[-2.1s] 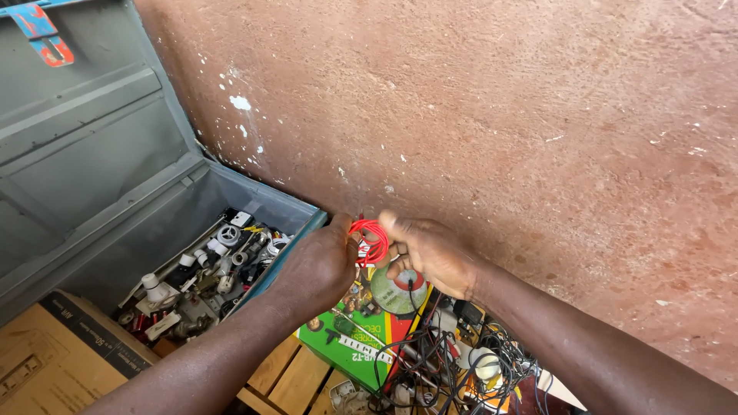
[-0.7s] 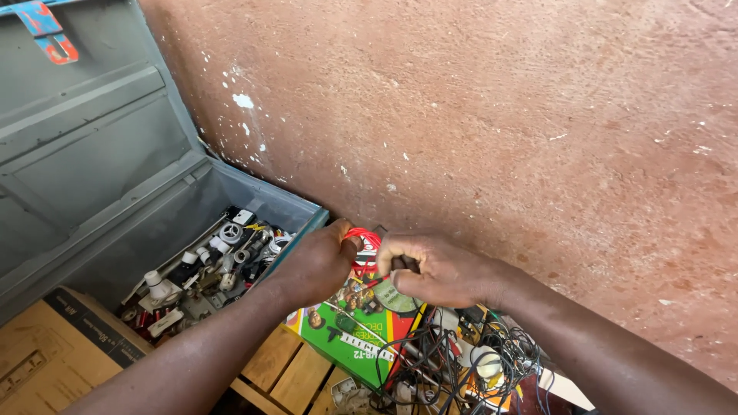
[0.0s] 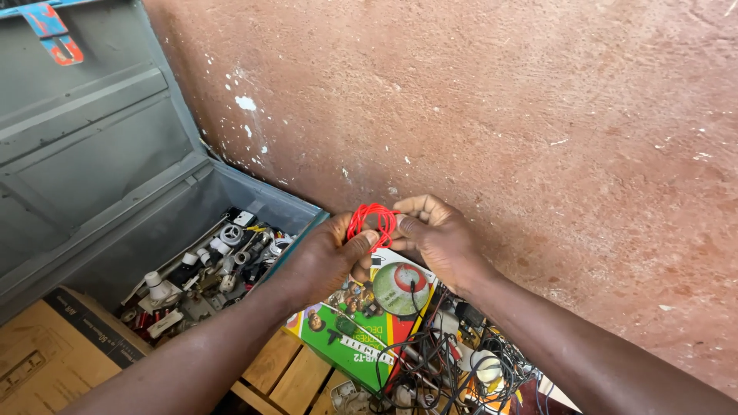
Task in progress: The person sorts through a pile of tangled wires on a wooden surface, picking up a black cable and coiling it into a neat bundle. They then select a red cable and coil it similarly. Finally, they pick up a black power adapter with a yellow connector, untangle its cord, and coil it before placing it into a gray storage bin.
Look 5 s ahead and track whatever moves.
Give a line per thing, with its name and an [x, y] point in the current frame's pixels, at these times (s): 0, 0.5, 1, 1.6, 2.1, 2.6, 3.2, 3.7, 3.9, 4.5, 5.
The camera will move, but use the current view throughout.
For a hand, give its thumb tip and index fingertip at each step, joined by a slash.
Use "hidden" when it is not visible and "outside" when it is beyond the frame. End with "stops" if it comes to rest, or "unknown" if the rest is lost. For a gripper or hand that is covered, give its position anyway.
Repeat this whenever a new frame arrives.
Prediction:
coiled red cable: [371, 224] [374, 224] [352, 231] [217, 287] [238, 338] hidden hidden hidden hidden hidden hidden
black power adapter: [469, 314] [469, 314] [469, 314] [469, 314] [469, 314] [469, 314] [466, 310] [463, 308] [471, 291] [418, 284] [372, 206]
left hand: [375, 233]/[376, 244] [378, 242]/[370, 245] [365, 255]/[355, 250] [222, 287]/[209, 297] [234, 333]/[227, 342] [289, 263]/[295, 250] [348, 344]/[350, 322] [365, 327]/[375, 307] [363, 324]/[365, 307] [425, 319]/[402, 256] [397, 237]/[392, 220]
right hand: [397, 221]/[395, 210] [385, 234]/[387, 205] [370, 245]/[353, 222] [420, 292]/[406, 284] [402, 306]/[396, 301] [428, 276]/[423, 271] [473, 321]/[475, 319] [459, 323]/[466, 299] [469, 308]/[465, 288] [435, 286]/[404, 274] [479, 286]/[465, 290]

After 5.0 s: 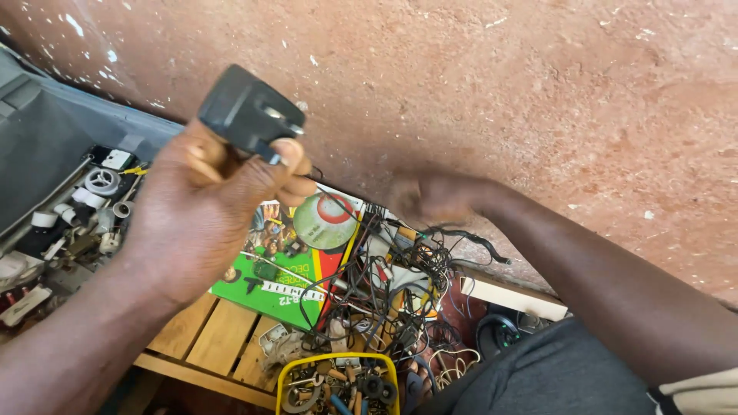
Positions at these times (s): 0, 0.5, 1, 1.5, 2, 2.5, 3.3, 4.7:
black power adapter: [250, 112] [250, 109] [261, 114] [202, 106] [216, 91] [200, 93] [231, 95] [314, 150]
gray ribbon cable: [406, 282] [411, 265] [431, 207] [356, 204] stops
black cable with yellow connectors: hidden [440, 279] [461, 228] [427, 210] [547, 176] [371, 266] [347, 238] [347, 238]
bundle of thin black cable: [429, 256] [429, 256] [429, 256] [429, 256] [429, 256] [429, 256] [429, 256] [493, 208]
left hand: [296, 156]/[289, 133] [294, 150]/[287, 135] [293, 153]/[287, 143] [242, 138]/[229, 126] [253, 134]/[246, 114] [239, 130]/[229, 99] [250, 137]/[231, 88] [289, 178]/[297, 122]
right hand: [407, 207]/[393, 213] [432, 258]/[435, 260] [448, 171]/[426, 176] [390, 176]/[386, 194] [526, 124]/[492, 132] [370, 202]/[346, 178] [460, 263]/[470, 274] [483, 213]/[475, 179]

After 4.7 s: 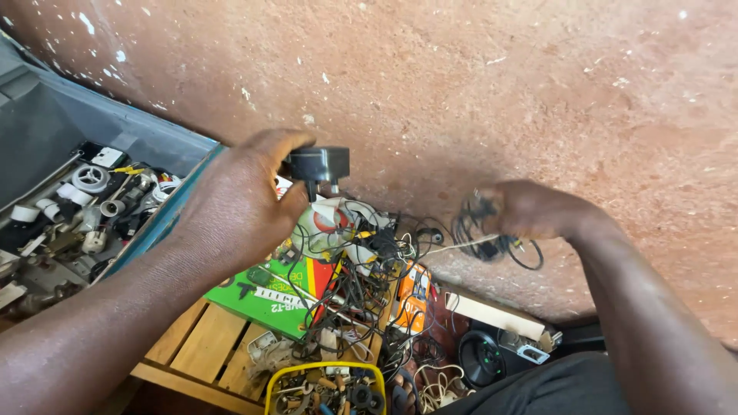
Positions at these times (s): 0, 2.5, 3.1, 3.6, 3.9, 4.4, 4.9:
black power adapter: [317, 165] hidden [367, 239] stops
bundle of thin black cable: [484, 228] [139, 227] hidden hidden hidden hidden hidden
thick black cable piece: [430, 237] [430, 237] [430, 237] [430, 237] [422, 245] [505, 240] [539, 240]
left hand: [301, 189]/[313, 138] [122, 218]/[121, 229] [269, 204]/[280, 197] [372, 300]/[389, 247] [313, 262]/[319, 262] [320, 258]/[323, 244] [320, 247]/[324, 241]

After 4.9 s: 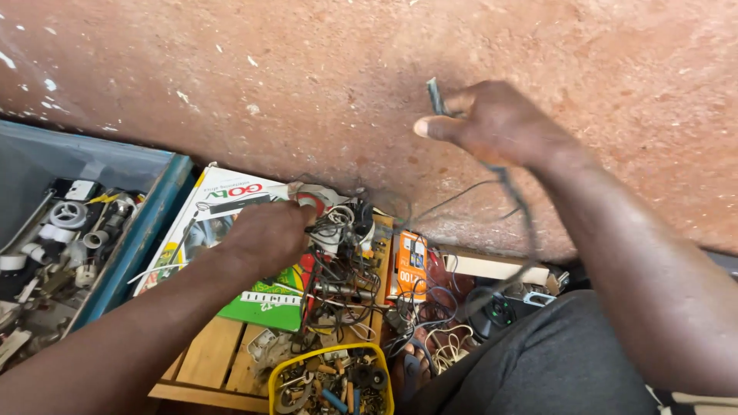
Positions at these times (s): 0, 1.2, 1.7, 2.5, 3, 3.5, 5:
black power adapter: [361, 219] [361, 219] [361, 219] [324, 174] [395, 135] [447, 68] [375, 201]
gray ribbon cable: [323, 202] [323, 202] [323, 202] [318, 199] [314, 198] [314, 161] [283, 222]
white earphones: [338, 217] [338, 217] [338, 217] [318, 217] [296, 218] [272, 269] [272, 269]
left hand: [298, 239]/[303, 232] [260, 231]/[265, 225] [196, 213]/[204, 217] [318, 196]/[302, 171] [284, 233]/[289, 228] [315, 223]/[312, 202] [291, 146]/[299, 121]
right hand: [416, 124]/[428, 127] [627, 205]/[656, 157] [387, 222]/[386, 211] [301, 154]/[311, 157] [391, 50]/[373, 52] outside [302, 163]/[307, 165]

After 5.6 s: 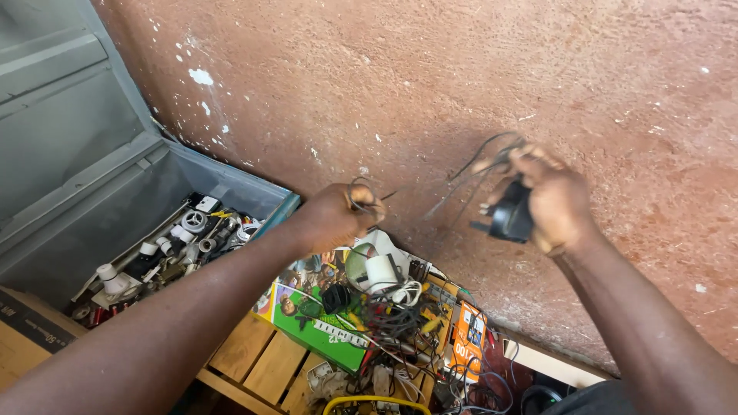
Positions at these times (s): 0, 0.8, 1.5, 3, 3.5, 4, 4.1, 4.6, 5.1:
black power adapter: [511, 213] [494, 188] [487, 267] [489, 221] [481, 243] [507, 226] [512, 225] [500, 254] [530, 254]
black cable with yellow connectors: [431, 324] [417, 303] [405, 285] hidden [396, 318] hidden hidden hidden hidden
left hand: [379, 219]/[376, 221] [440, 276]/[430, 247] [399, 196]/[399, 195] [376, 267]/[384, 267] [424, 271]/[415, 234] [332, 199]/[344, 193] [319, 225]/[329, 220] [416, 272]/[426, 222] [346, 158]/[355, 154]
right hand: [506, 150]/[497, 164] [533, 102]/[515, 114] [425, 234]/[428, 216] [484, 158]/[476, 176] [446, 191]/[439, 208] [483, 172]/[476, 166] [488, 171]/[481, 161] [469, 193]/[447, 180] [489, 210]/[458, 202]

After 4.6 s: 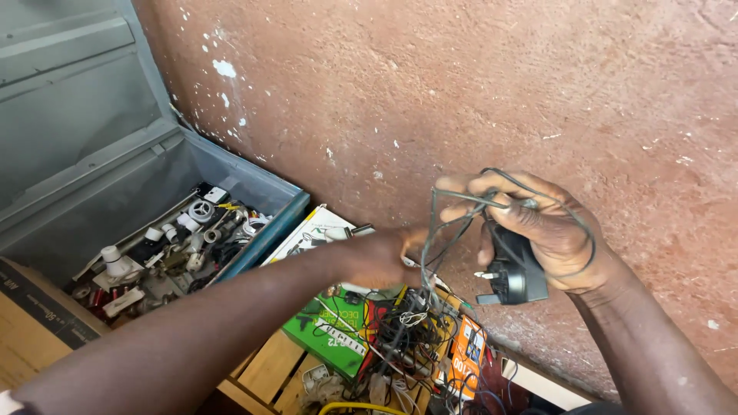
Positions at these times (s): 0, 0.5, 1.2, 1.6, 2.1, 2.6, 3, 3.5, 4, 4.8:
black power adapter: [515, 272] [545, 274] [466, 256] [479, 245] [553, 229] [481, 288] [507, 257] [479, 255] [518, 251] [500, 246]
black cable with yellow connectors: hidden hidden [440, 263] [448, 249] [454, 234] [462, 243] [435, 318] stops
white earphones: [413, 317] [413, 317] [413, 317] [421, 235] [427, 239] [414, 288] [414, 288] [448, 283] [423, 260] [411, 259]
left hand: [427, 282]/[439, 232] [366, 161]/[375, 157] [430, 124]/[438, 87] [427, 248]/[414, 219] [359, 227]/[381, 229] [423, 201]/[441, 210] [341, 239]/[343, 241] [419, 275]/[429, 255] [398, 265]/[383, 255] [400, 250]/[370, 250]
right hand: [495, 207]/[471, 192] [508, 226]/[476, 215] [421, 214]/[417, 206] [441, 175]/[439, 208] [545, 157]/[533, 163] [445, 234]/[441, 255] [481, 183]/[479, 226] [462, 182]/[438, 206] [500, 178]/[486, 209] [494, 172]/[475, 192]

